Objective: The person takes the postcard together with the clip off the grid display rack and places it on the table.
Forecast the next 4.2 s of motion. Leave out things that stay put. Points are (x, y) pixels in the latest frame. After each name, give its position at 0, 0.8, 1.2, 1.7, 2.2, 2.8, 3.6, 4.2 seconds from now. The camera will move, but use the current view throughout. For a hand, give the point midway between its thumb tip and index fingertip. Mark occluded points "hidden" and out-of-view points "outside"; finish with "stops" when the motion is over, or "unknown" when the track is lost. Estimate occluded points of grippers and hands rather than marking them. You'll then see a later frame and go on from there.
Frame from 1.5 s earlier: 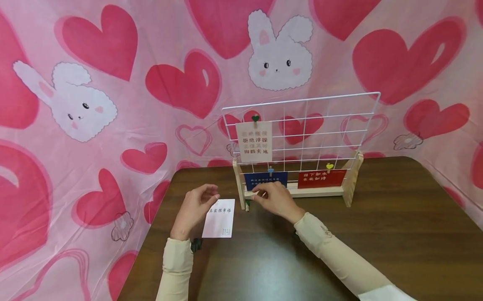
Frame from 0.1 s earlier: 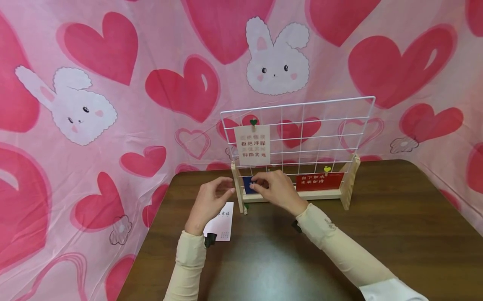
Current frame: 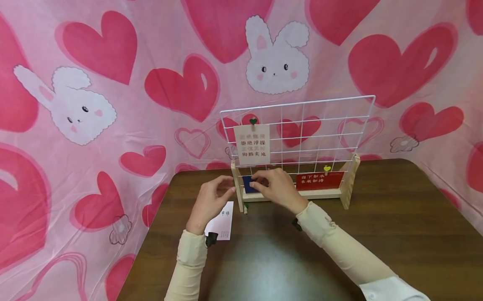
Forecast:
left hand: (234, 186) (239, 177) (238, 170) (239, 166) (239, 164) (242, 161) (241, 159) (243, 158)
right hand: (251, 184) (251, 175) (250, 170) (249, 166) (248, 158) (247, 147) (247, 128) (246, 122)

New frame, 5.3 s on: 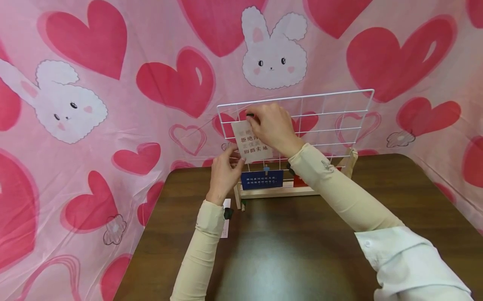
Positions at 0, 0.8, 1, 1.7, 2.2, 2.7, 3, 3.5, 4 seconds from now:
cream postcard with red and gray text: (251, 141) (251, 143) (251, 143) (250, 144) (249, 143) (246, 145) (245, 145) (242, 146) (244, 150)
left hand: (244, 153) (241, 156) (241, 157) (240, 156) (238, 156) (235, 157) (235, 158) (232, 159) (234, 163)

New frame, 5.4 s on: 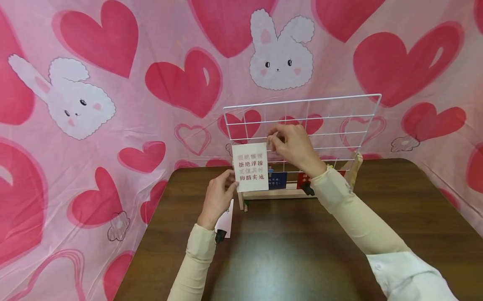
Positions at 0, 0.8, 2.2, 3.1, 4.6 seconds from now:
cream postcard with red and gray text: (251, 167) (251, 175) (260, 188) (258, 199) (256, 217)
wooden clip with dark green heart: (270, 138) (275, 145) (282, 155) (279, 162) (272, 177)
left hand: (238, 180) (239, 188) (246, 200) (244, 211) (242, 230)
right hand: (269, 136) (273, 145) (280, 154) (278, 161) (271, 177)

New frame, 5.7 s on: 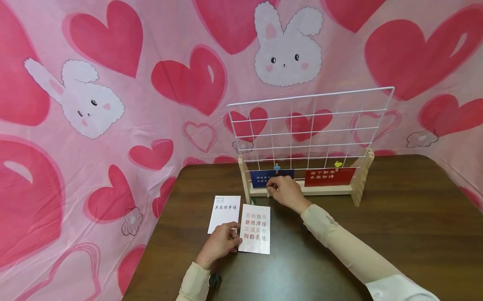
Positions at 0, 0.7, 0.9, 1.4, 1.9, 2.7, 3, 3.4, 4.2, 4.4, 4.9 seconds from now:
wooden clip with dark green heart: (268, 190) (264, 197) (261, 198) stops
left hand: (242, 238) (240, 239) (240, 239) (239, 237) (239, 236) (238, 236) (240, 228) (248, 216) (259, 199) (260, 198) (262, 195)
right hand: (268, 189) (263, 195) (261, 197) (257, 197) (256, 199) (257, 198) (260, 198) (264, 198) (272, 193) (273, 192) (275, 189)

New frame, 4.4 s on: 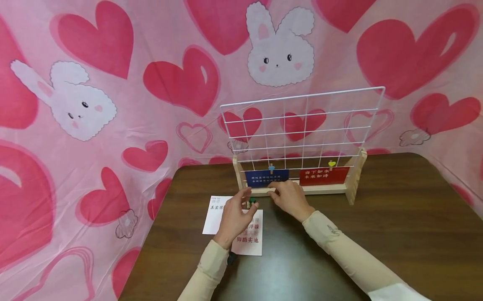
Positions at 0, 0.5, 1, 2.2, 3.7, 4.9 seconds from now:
left hand: (255, 198) (257, 195) (258, 190) (258, 186) (251, 182) (248, 181)
right hand: (268, 192) (270, 189) (272, 185) (275, 181) (273, 168) (271, 165)

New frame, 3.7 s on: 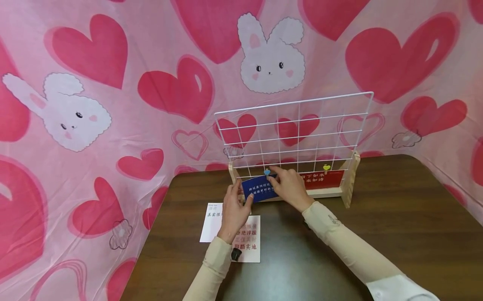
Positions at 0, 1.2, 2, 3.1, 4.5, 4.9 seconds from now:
dark blue postcard: (262, 188) (261, 189) (262, 188) (262, 189) (276, 208) (280, 215)
wooden clip with light blue decoration: (268, 172) (267, 173) (267, 174) (267, 174) (277, 178) (279, 181)
left hand: (247, 187) (244, 186) (244, 186) (244, 186) (254, 202) (259, 207)
right hand: (269, 173) (266, 170) (266, 171) (266, 171) (277, 176) (280, 178)

